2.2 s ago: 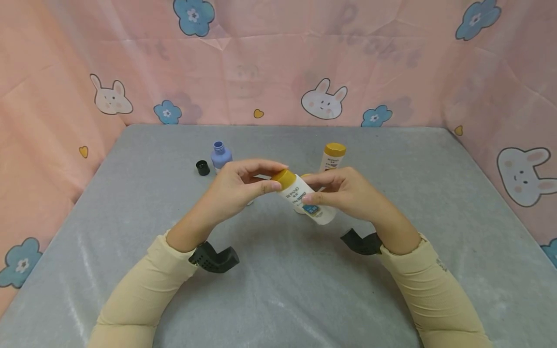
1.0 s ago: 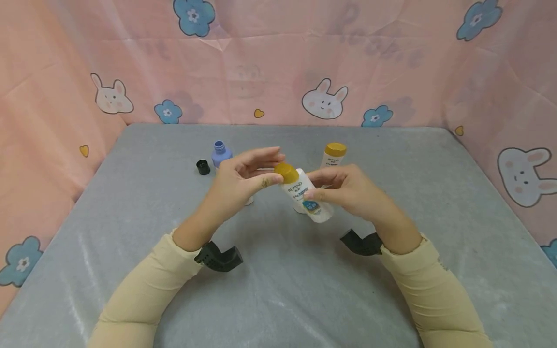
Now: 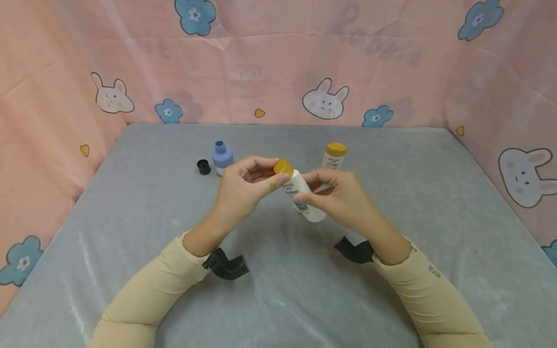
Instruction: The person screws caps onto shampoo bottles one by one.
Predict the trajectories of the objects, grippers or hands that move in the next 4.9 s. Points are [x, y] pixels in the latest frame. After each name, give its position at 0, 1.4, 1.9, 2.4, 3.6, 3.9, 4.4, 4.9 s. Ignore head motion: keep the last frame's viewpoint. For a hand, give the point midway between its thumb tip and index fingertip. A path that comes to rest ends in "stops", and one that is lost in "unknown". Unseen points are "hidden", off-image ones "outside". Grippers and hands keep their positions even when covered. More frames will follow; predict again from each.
white shampoo bottle with teal label: [305, 197] [306, 199] [307, 201] [305, 200] [302, 205] [302, 210] [303, 199] [304, 146]
yellow bottle cap: [284, 169] [287, 169] [289, 172] [287, 170] [285, 176] [286, 179] [286, 167] [291, 115]
left hand: [291, 172] [295, 172] [296, 174] [295, 171] [294, 176] [293, 178] [294, 167] [295, 125]
right hand: [304, 192] [307, 193] [308, 194] [306, 194] [305, 198] [307, 202] [306, 187] [307, 138]

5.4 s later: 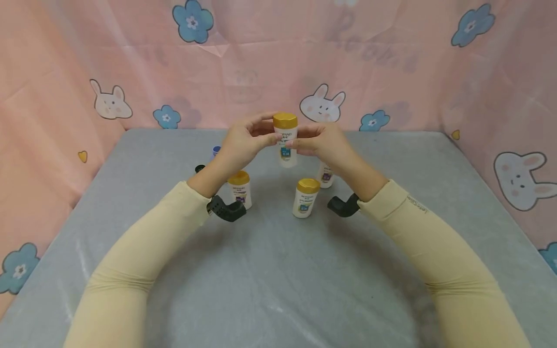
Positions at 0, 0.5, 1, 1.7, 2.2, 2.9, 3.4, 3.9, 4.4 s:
white shampoo bottle with teal label: [286, 147] [279, 157] [281, 162] [280, 170] stops
yellow bottle cap: [285, 121] [278, 132] [278, 141] [278, 152] stops
left hand: [289, 125] [283, 141] [283, 149] [281, 156] [275, 146] [225, 136] [206, 146] [209, 157] [215, 165]
right hand: [294, 137] [288, 148] [288, 155] [288, 164] [288, 152] [260, 137] [231, 150] [233, 150] [234, 160]

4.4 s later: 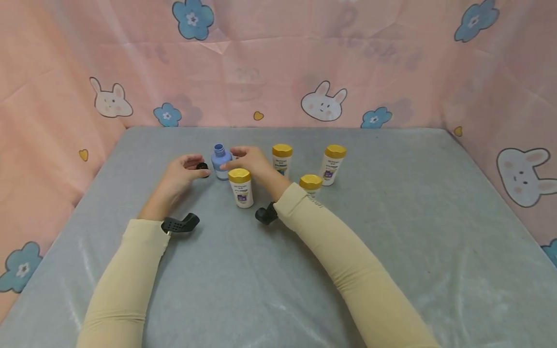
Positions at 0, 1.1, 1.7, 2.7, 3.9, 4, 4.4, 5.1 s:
round blue bottle: [222, 162] [221, 164] [232, 138] [315, 144] [302, 180] [301, 182] [295, 184] [290, 193]
black bottle cap: [203, 169] [208, 173] [200, 166] [231, 146] [257, 154] [256, 153] [259, 158] [266, 166]
left hand: [215, 163] [220, 172] [213, 163] [244, 144] [268, 155] [268, 154] [266, 157] [276, 161]
right hand: [235, 158] [232, 161] [246, 135] [329, 136] [307, 174] [306, 175] [304, 179] [298, 187]

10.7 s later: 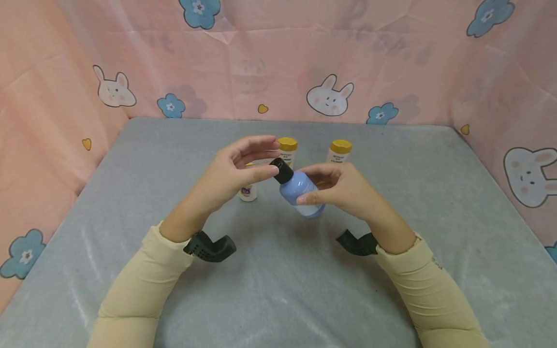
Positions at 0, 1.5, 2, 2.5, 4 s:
left hand: [285, 156] [288, 166] [290, 168] [287, 161] [288, 168]

